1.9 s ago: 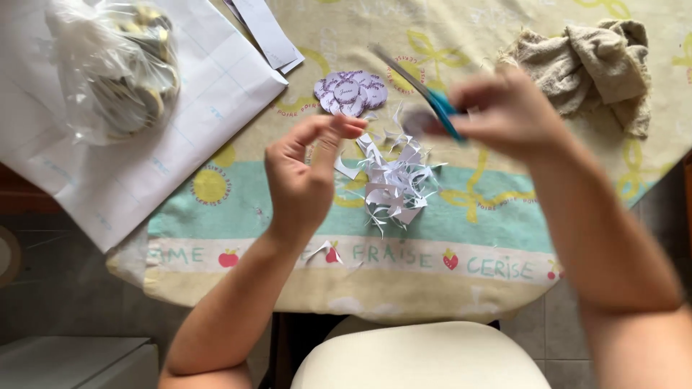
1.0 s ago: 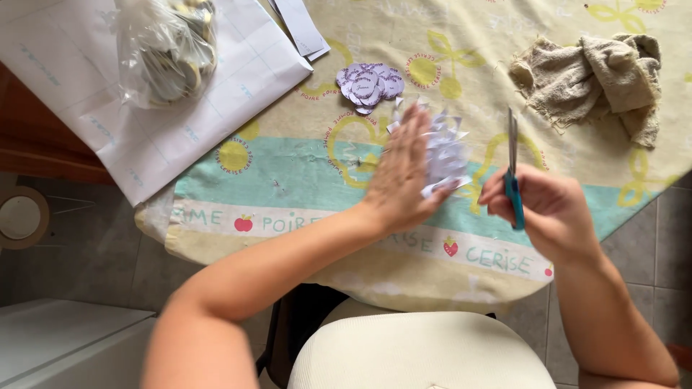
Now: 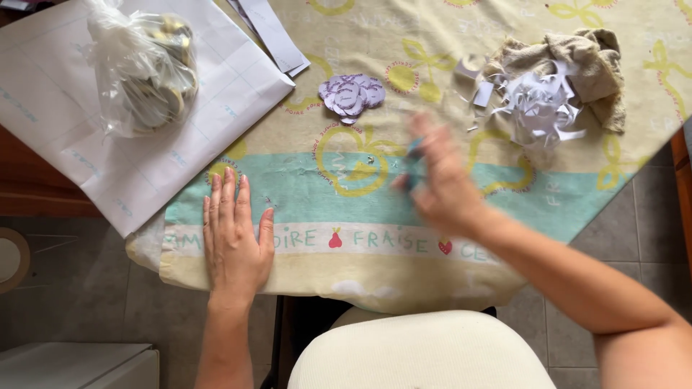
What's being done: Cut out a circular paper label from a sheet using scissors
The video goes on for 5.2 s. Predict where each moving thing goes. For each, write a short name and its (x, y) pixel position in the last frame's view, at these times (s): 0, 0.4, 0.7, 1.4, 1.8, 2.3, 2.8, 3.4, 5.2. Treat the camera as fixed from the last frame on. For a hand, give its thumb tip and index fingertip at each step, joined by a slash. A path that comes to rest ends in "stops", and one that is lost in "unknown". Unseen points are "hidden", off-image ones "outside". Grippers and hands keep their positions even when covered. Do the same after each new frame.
blue-handled scissors: (414, 162) (383, 236) (291, 213) (230, 218) (220, 225) (220, 227) (231, 220) (403, 293) (300, 292)
pile of white paper scraps: (537, 103) (537, 103) (537, 103) (537, 103) (537, 103) (537, 103) (535, 137) hidden (602, 92)
beige rag: (573, 67) (573, 67) (573, 67) (563, 114) (363, 230) (434, 134) (448, 129) (496, 128) (506, 94)
left hand: (272, 210)/(245, 179) (389, 256)/(385, 204) (309, 212)/(333, 213) (243, 212)/(259, 231) (264, 220)/(237, 237) (238, 217)/(232, 237) (281, 229)/(234, 191) (413, 291)/(418, 281) (324, 299)/(337, 305)
right hand: (394, 178)/(405, 146) (397, 242)/(402, 244) (588, 63)/(618, 39) (578, 162)/(543, 154) (373, 241)/(341, 223) (444, 144)/(432, 129) (473, 142)/(460, 135) (501, 137)/(519, 131) (506, 115)/(487, 105)

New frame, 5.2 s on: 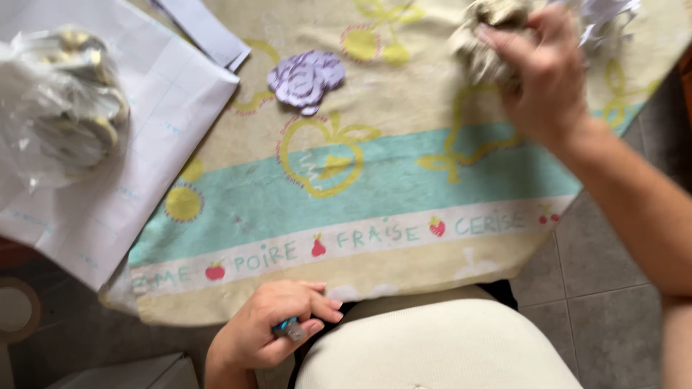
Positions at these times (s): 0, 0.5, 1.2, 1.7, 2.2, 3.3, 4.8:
blue-handled scissors: (288, 327) (288, 322) (336, 227) (452, 76) (421, 95) stops
pile of white paper scraps: (608, 19) (599, 4) outside stops
beige rag: (489, 41) (528, 52) (534, 27) stops
pile of round purple labels: (306, 79) (306, 79) (306, 79) (314, 79) (381, 176) (367, 176) (350, 166)
single round purple label: hidden hidden hidden hidden hidden (366, 191) (357, 177)
left hand: (318, 324)/(334, 324) (326, 319)/(342, 319) (350, 220)/(392, 202) (354, 114)/(324, 34) (393, 203)/(385, 139) (365, 207)/(365, 182) (347, 186)/(352, 174)
right hand: (491, 67)/(468, 59) (524, 83)/(516, 54) (444, 162)/(448, 131) (452, 114)/(456, 105) (434, 114)/(449, 110) (370, 204)/(365, 178) (361, 188)/(368, 158)

